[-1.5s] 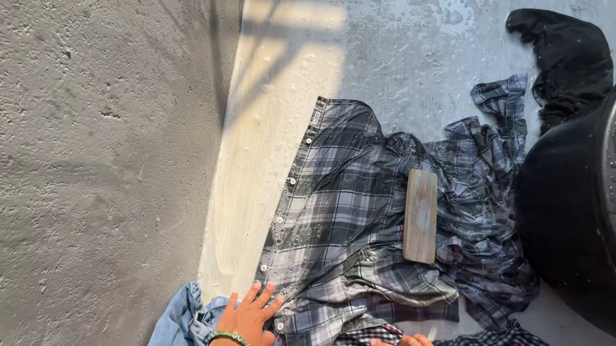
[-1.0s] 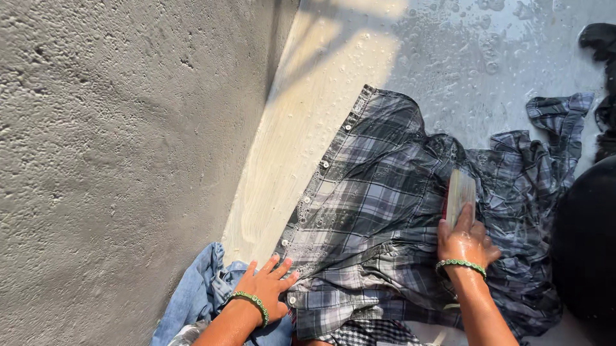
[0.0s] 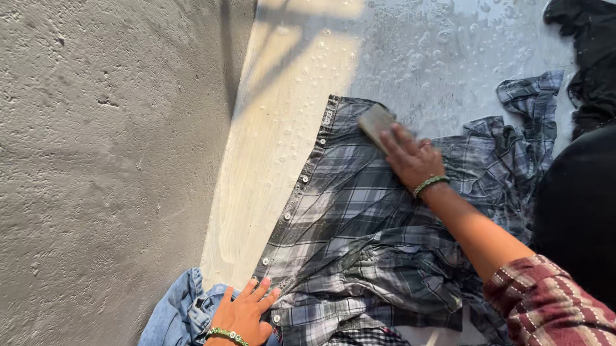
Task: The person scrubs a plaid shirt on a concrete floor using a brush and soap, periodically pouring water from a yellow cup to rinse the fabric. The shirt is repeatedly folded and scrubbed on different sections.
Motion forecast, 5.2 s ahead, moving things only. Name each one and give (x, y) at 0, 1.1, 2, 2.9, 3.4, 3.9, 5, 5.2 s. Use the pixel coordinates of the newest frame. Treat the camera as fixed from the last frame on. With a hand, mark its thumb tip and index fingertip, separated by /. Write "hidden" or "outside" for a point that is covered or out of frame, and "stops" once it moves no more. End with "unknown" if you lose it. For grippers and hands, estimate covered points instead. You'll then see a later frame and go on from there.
wooden scrub brush: (387, 133) (341, 130) (291, 263) (315, 164) (352, 131) (343, 139) (308, 219) (328, 192)
right hand: (390, 162)/(384, 137) (355, 162)/(343, 140) (309, 257)/(284, 263) (327, 194)/(313, 168) (354, 167)/(348, 136) (347, 176)/(344, 150) (321, 245)/(308, 224) (351, 212)/(331, 200)

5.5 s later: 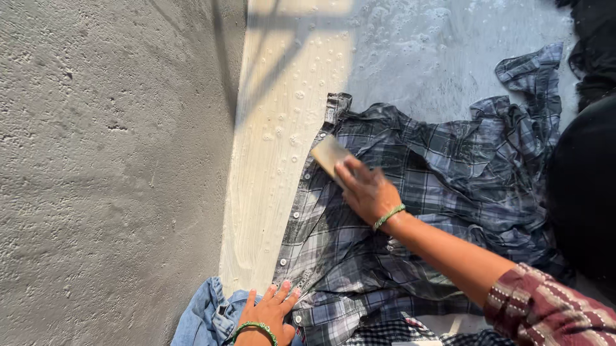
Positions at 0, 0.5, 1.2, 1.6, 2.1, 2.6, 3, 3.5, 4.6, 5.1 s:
grey plaid shirt: (409, 207) (410, 207) (400, 203) (396, 206) (405, 202) (399, 208) (403, 200) stops
wooden scrub brush: (337, 164) (447, 125) (315, 242) (369, 130) (396, 123) (377, 134) (308, 226) (302, 256) (305, 223) (321, 261)
right hand: (344, 199)/(335, 170) (432, 154)/(441, 124) (341, 265)/(323, 238) (383, 148)/(381, 117) (409, 130)/(406, 96) (392, 140)/(388, 111) (350, 236)/(328, 224) (347, 266)/(322, 256) (345, 241)/(323, 227) (354, 279)/(330, 267)

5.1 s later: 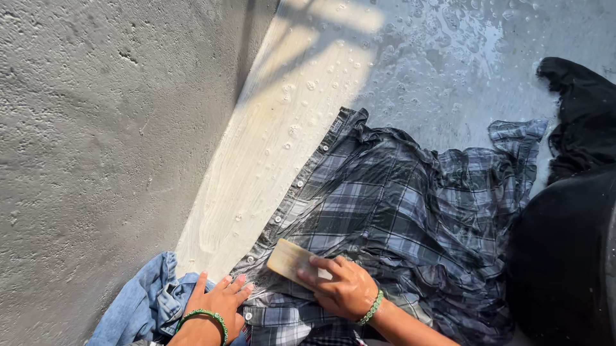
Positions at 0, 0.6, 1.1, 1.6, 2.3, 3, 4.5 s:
grey plaid shirt: (385, 226) (401, 237) (396, 244) (388, 245) (389, 245) (380, 232) (381, 227)
wooden scrub brush: (298, 266) (467, 299) outside outside outside outside (364, 225)
left hand: (234, 321)/(247, 287) (290, 252)/(307, 241) (334, 312)/(353, 291) (256, 227)/(253, 217) (270, 214)/(270, 207) (320, 296)/(332, 261) (238, 291)/(270, 279)
right hand: (322, 293)/(302, 275) (425, 301)/(466, 289) outside (432, 289)/(436, 273) (519, 210)/(518, 202) (450, 307)/(467, 303) (351, 245)/(344, 225)

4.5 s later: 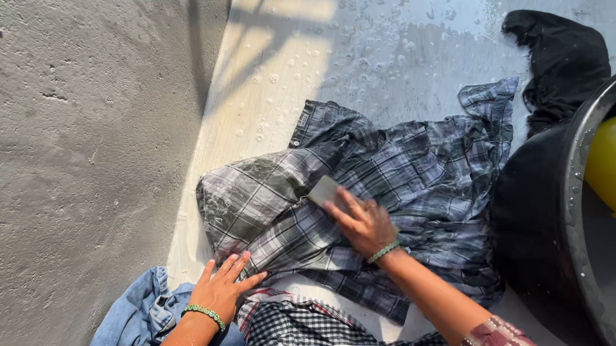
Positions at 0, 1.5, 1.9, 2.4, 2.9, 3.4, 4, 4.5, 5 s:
grey plaid shirt: (366, 202) (366, 202) (360, 210) (364, 207) (362, 219) (354, 209) (353, 209) (351, 210) (361, 220)
wooden scrub brush: (335, 202) (471, 153) (287, 234) (309, 209) (437, 203) (447, 268) (447, 268) (450, 260) (257, 244)
left hand: (236, 291)/(265, 274) (278, 261)/(282, 255) (248, 280)/(249, 274) (244, 281)/(238, 282) (242, 278)/(246, 268) (252, 252)/(232, 231) (211, 259)/(215, 256) (273, 270)/(275, 233) (247, 277)/(243, 258)
right hand: (336, 224)/(324, 207) (449, 168)/(464, 143) (295, 261)/(284, 230) (306, 241)/(302, 213) (417, 214)/(437, 190) (407, 182)/(432, 166) (507, 215)/(535, 201) (426, 256)/(466, 243) (272, 278)/(262, 250)

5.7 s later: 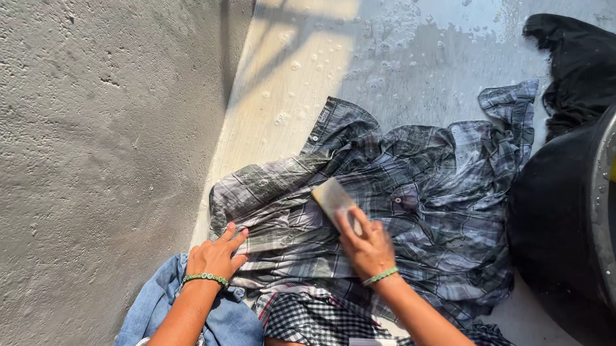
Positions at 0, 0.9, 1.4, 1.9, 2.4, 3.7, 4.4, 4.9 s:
grey plaid shirt: (375, 211) (371, 214) (381, 206) (376, 201) (378, 207) (388, 221) (370, 236) (366, 229)
wooden scrub brush: (340, 208) (277, 233) (467, 243) (454, 245) (469, 243) (319, 275) (376, 197) (458, 231)
left hand: (242, 261)/(245, 233) (238, 262)/(243, 233) (325, 199)/(323, 192) (224, 207)/(226, 199) (347, 283)/(337, 285) (297, 242)/(299, 224) (241, 293)/(214, 244) (328, 287)/(309, 291)
right hand: (344, 239)/(338, 216) (282, 262)/(277, 234) (440, 252)/(469, 233) (430, 264)/(457, 243) (434, 262)/(463, 237) (329, 300)/(316, 270) (372, 233)/(375, 202) (431, 247)/(445, 222)

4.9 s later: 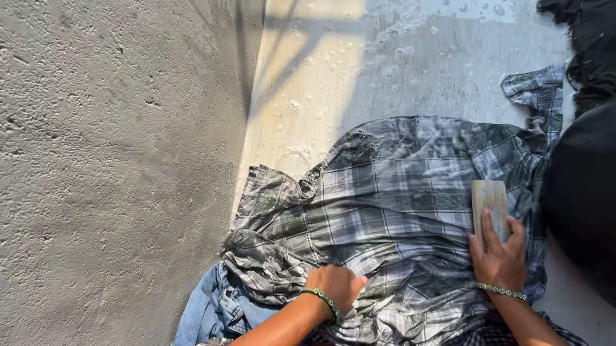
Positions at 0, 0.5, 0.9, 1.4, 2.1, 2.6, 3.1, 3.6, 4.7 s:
grey plaid shirt: (395, 221) (396, 226) (412, 233) (394, 233) (403, 234) (396, 234) (393, 228) (385, 227) (388, 244)
wooden scrub brush: (490, 215) (504, 218) (311, 233) (372, 169) (283, 236) (286, 225) (360, 170) (432, 143) (478, 158)
left hand: (364, 281)/(345, 287) (314, 222)/(290, 186) (311, 269)/(279, 211) (289, 272)/(271, 214) (281, 271)/(251, 220) (279, 270)/(251, 221) (278, 272)/(248, 219) (275, 270)/(244, 219) (274, 277)/(252, 223)
right hand: (462, 235)/(474, 208) (486, 247)/(507, 218) (318, 263)/(314, 235) (363, 197)/(367, 171) (297, 252)/(281, 228) (294, 252)/(288, 223) (355, 201)/(356, 173) (414, 165)/(425, 136) (459, 179)/(474, 150)

